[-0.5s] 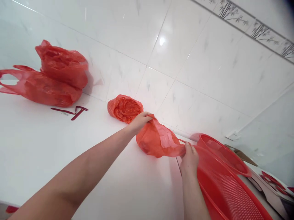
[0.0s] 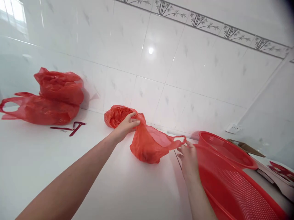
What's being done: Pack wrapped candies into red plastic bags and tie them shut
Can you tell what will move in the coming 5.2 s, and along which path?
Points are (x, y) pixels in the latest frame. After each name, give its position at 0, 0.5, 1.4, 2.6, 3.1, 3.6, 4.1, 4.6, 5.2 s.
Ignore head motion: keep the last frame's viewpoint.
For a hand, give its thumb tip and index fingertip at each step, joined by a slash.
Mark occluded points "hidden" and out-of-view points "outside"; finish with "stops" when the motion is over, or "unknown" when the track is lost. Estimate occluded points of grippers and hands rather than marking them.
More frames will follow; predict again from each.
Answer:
small red plastic bag of candies: (148, 144) (148, 154) (147, 161) (148, 171) (144, 168) (144, 168) (143, 168) (143, 169) (143, 172)
left hand: (138, 122)/(137, 114) (145, 149)/(146, 140) (141, 146)/(144, 146) (154, 164)/(153, 145) (144, 146)/(145, 141) (144, 147)/(146, 146) (141, 145)/(142, 147) (142, 146)/(145, 149) (145, 152)/(149, 152)
right hand: (183, 146)/(186, 143) (157, 146)/(154, 144) (167, 146)/(162, 146) (152, 148)/(150, 151) (149, 155)/(146, 146) (151, 158)/(149, 147) (149, 157)/(147, 152) (154, 152)/(155, 154) (150, 155)/(149, 152)

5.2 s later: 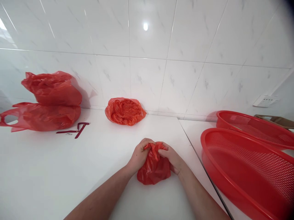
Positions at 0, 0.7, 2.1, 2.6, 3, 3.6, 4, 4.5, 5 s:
small red plastic bag of candies: (154, 166) (157, 166) (136, 144) (87, 131) stops
red plastic bag: hidden hidden hidden hidden hidden hidden hidden (170, 139) (181, 130)
red plastic bag: hidden hidden hidden hidden hidden hidden hidden (173, 136) (181, 125)
crumpled red plastic bag: hidden hidden hidden hidden hidden hidden (134, 108) (158, 135) (148, 115)
left hand: (152, 148)/(157, 147) (152, 150)/(156, 150) (135, 141)/(134, 139) (112, 123)/(105, 112) (130, 113)/(132, 108) (130, 112)/(131, 110) (128, 103)/(130, 101) (165, 152)/(167, 155) (135, 116)/(134, 109)
right hand: (158, 151)/(156, 147) (166, 145)/(162, 139) (163, 144)/(160, 145) (160, 147)/(157, 147) (161, 147)/(158, 148) (162, 146)/(158, 147) (162, 147)/(158, 147) (173, 138)/(172, 136) (183, 137)/(182, 138)

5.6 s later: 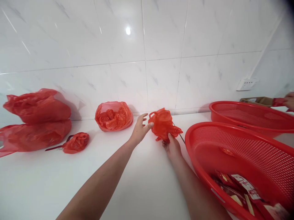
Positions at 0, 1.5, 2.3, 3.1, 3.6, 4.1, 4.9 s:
red plastic bag: (163, 126) (153, 141) (144, 145) (142, 141) (140, 142) (144, 148) (151, 155)
left hand: (153, 123)/(147, 114) (130, 138)/(134, 143) (123, 135)/(126, 140) (130, 138)/(131, 137) (119, 132)/(120, 129) (135, 145)/(140, 139) (136, 146)/(138, 139)
right hand: (168, 133)/(166, 134) (163, 136)/(164, 135) (161, 141)/(163, 137) (144, 150)/(140, 143) unknown

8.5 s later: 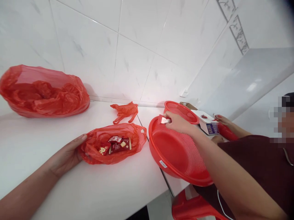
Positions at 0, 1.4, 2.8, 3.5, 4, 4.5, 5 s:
red plastic bag: (113, 144) (109, 149) (103, 145) (102, 161) (99, 160) (100, 161) (101, 163)
red and white candy packet: (164, 120) (124, 145) hidden hidden hidden hidden hidden
left hand: (88, 135)/(98, 132) (83, 142)/(90, 127) (85, 130)/(90, 129) (103, 141)/(104, 135) (94, 133)/(106, 135) (94, 135)/(99, 133) (98, 141)/(92, 141)
right hand: (166, 127)/(165, 123) (139, 127)/(143, 126) (128, 121)/(125, 121) (99, 137)/(98, 143) (111, 130)/(98, 138) (98, 144)/(99, 133) (101, 149)/(97, 139)

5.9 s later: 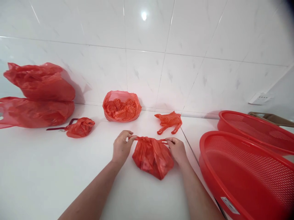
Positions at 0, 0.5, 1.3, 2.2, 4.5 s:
red plastic bag: (153, 157) (151, 148) (82, 141) stops
red plastic bag: (170, 120) (170, 120) (170, 120) (153, 134) hidden
left hand: (135, 136)/(132, 140) (143, 145)/(141, 131) (106, 146)/(108, 138) (139, 140)/(139, 138) (168, 185)/(183, 189)
right hand: (168, 140)/(165, 140) (172, 138)/(172, 136) (169, 137)/(172, 130) (178, 136)/(179, 137) unknown

